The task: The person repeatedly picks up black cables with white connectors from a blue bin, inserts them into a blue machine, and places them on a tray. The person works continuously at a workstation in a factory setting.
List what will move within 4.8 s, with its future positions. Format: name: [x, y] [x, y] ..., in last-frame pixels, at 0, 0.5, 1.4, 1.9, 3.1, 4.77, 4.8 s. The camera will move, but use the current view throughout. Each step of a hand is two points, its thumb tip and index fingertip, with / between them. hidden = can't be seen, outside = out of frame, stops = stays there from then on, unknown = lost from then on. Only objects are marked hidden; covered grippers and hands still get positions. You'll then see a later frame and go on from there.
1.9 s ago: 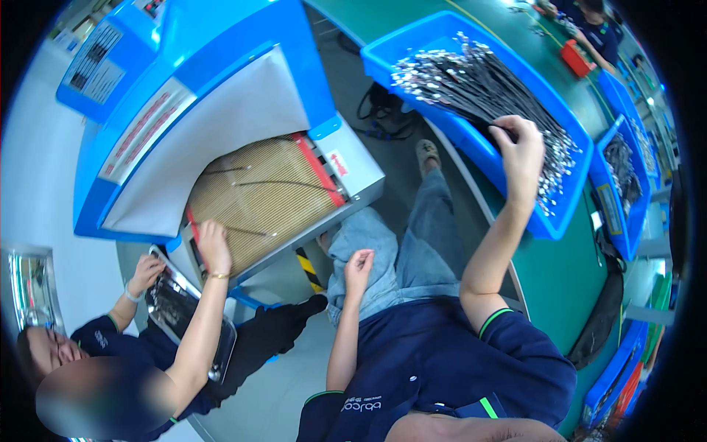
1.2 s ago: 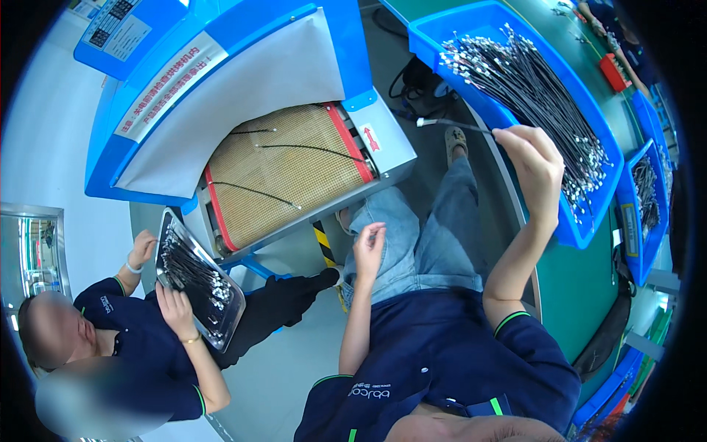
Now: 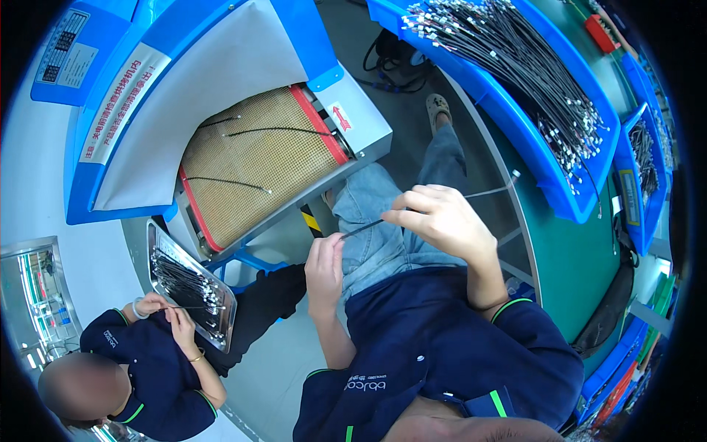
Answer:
black cable with white connectors: [425, 207] [417, 205] [409, 214] [408, 213] [368, 218] [356, 220] [356, 220]
left hand: [342, 242]/[337, 230] [356, 243]/[350, 237] [357, 246]/[353, 240] [350, 243]/[348, 239] [334, 230]/[335, 223] [301, 236]/[303, 229] [301, 235]/[303, 229]
right hand: [407, 224]/[391, 214] [371, 241]/[366, 233] [368, 247]/[367, 238] [378, 234]/[374, 226] [387, 220]/[390, 211] [409, 213]/[408, 206] [409, 213]/[408, 207]

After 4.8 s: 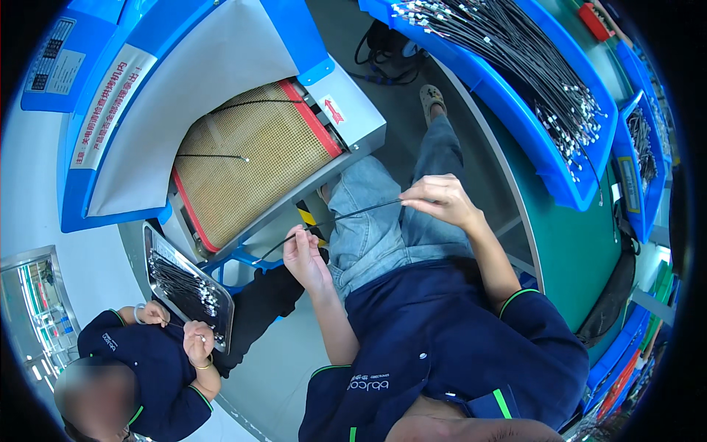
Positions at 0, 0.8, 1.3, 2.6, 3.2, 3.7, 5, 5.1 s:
black cable with white connectors: [351, 214] [354, 213] [354, 213] [329, 210] [258, 142] [257, 131] stops
black cable with white connectors: hidden hidden hidden hidden hidden hidden [544, 90] [558, 84]
left hand: [296, 233]/[298, 226] [301, 230]/[303, 224] [300, 230]/[302, 224] [316, 210]/[315, 203] [374, 208]/[375, 204] [374, 207]/[375, 204] [365, 206]/[367, 203] [365, 206]/[366, 203]
right hand: [406, 206]/[404, 199] [407, 206]/[409, 199] [406, 208]/[408, 201] [377, 203]/[384, 194] [306, 145]/[312, 141] [297, 138]/[303, 133] [547, 91]/[552, 83] [561, 87]/[565, 77]

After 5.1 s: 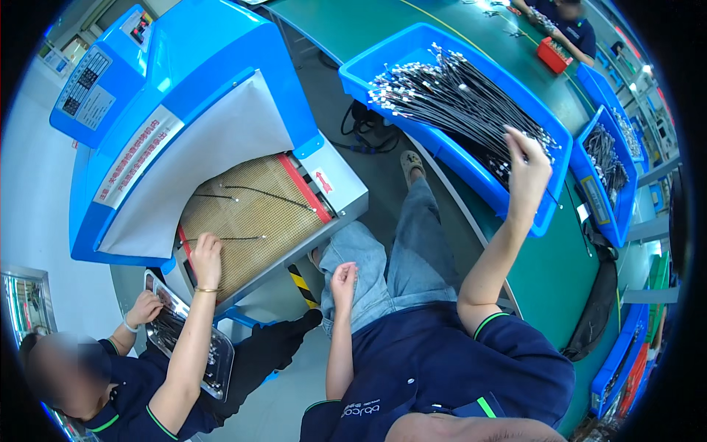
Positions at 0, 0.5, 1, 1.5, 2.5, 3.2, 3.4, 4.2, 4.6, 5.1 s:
black cable with white connectors: [506, 135] [402, 239] [381, 250] [378, 254] [374, 256] [357, 263] [348, 266] [331, 270] [330, 273] [331, 277]
left hand: [353, 266]/[354, 263] [318, 269]/[309, 255] [328, 289]/[323, 281] [335, 289]/[326, 279] [331, 289]/[328, 286] [312, 295]/[309, 292] [299, 301]/[296, 298] [276, 313]/[272, 311] [273, 314]/[269, 313] [268, 314]/[263, 312]
right hand: [508, 137]/[512, 127] [386, 250]/[378, 242] [362, 270]/[354, 260] [357, 274]/[352, 267] [355, 277]/[350, 270] [364, 266]/[355, 259] [371, 259]/[366, 252] [379, 245]/[377, 240] [380, 246]/[378, 240] [385, 253]/[384, 249]

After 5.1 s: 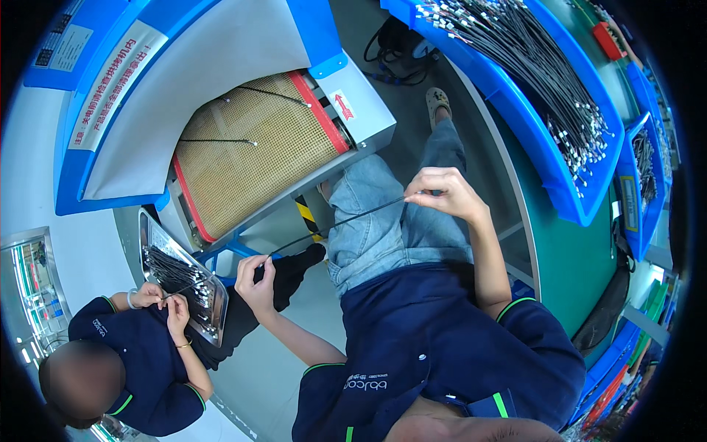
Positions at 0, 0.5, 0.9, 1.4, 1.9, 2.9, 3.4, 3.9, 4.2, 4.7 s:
black cable with white connectors: [342, 221] [340, 224] [298, 179] [272, 150] [270, 148] [257, 129] stops
bundle of black cables: hidden hidden hidden hidden [514, 64] [543, 68] [601, 31] [622, 67] hidden [560, 71]
left hand: [268, 258]/[263, 257] [267, 258]/[262, 256] [237, 197]/[234, 194] [224, 163]/[220, 161] [219, 159]/[213, 152] [403, 215]/[407, 212] stops
right hand: [409, 200]/[409, 195] [409, 204]/[409, 198] [368, 172]/[369, 166] [330, 147]/[332, 141] [330, 145]/[331, 137] [515, 81]/[521, 61] [587, 33]/[596, 27] unknown

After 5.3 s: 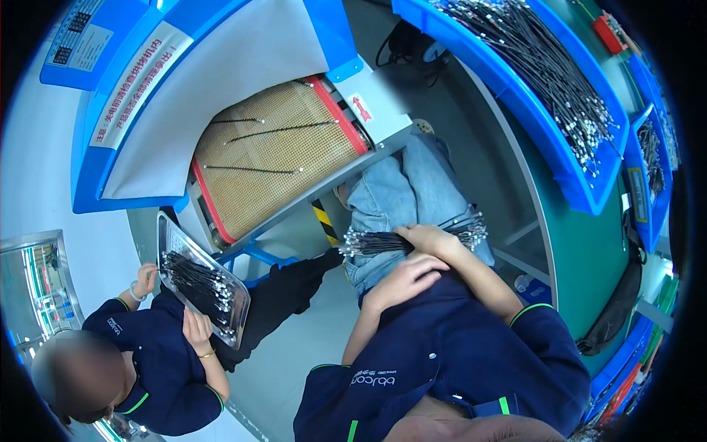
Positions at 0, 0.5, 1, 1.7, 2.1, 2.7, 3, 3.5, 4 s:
black cable with white connectors: hidden hidden [415, 208] [430, 207] [437, 201] [434, 209] [435, 205] [414, 199] [385, 205]
left hand: [433, 273]/[440, 263] [390, 236]/[384, 222] [362, 229]/[360, 217] [372, 228]/[371, 220] [380, 228]/[376, 222] [380, 233]/[380, 227] [380, 233]/[380, 228] [338, 237]/[337, 233] [313, 245]/[311, 242]
right hand: [407, 248]/[397, 230] [417, 230]/[417, 224] [421, 212]/[419, 208] [394, 225]/[389, 218] [394, 227]/[391, 220] [394, 231]/[392, 223] [399, 227]/[398, 221] [431, 201]/[428, 196] [441, 193]/[438, 187]

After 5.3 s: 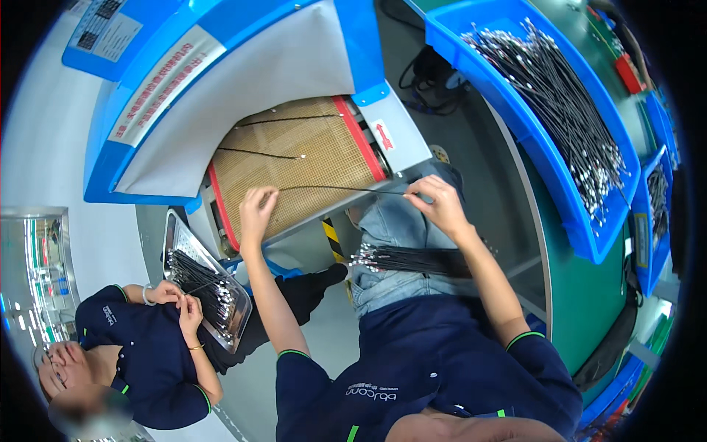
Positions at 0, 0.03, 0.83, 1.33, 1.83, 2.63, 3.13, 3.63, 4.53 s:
black cable with white connectors: [340, 188] [332, 181] [300, 140] [311, 139] stops
black cable with white connectors: hidden hidden hidden hidden hidden [425, 237] [426, 237] [439, 236] [432, 239]
left hand: [276, 198]/[273, 196] [272, 190]/[269, 187] [268, 141]/[265, 134] [314, 179]/[311, 167] [366, 246]/[365, 236] [369, 251]/[369, 245] [371, 251]/[367, 247] [389, 246]/[388, 244] [393, 254]/[392, 249]
right hand: [409, 198]/[412, 194] [403, 195]/[406, 190] [366, 178]/[368, 170] [412, 246]/[415, 237] [420, 250]/[419, 242] [428, 240]/[425, 236] [430, 241]/[423, 236] [411, 250]/[405, 242] [412, 249]/[413, 243]

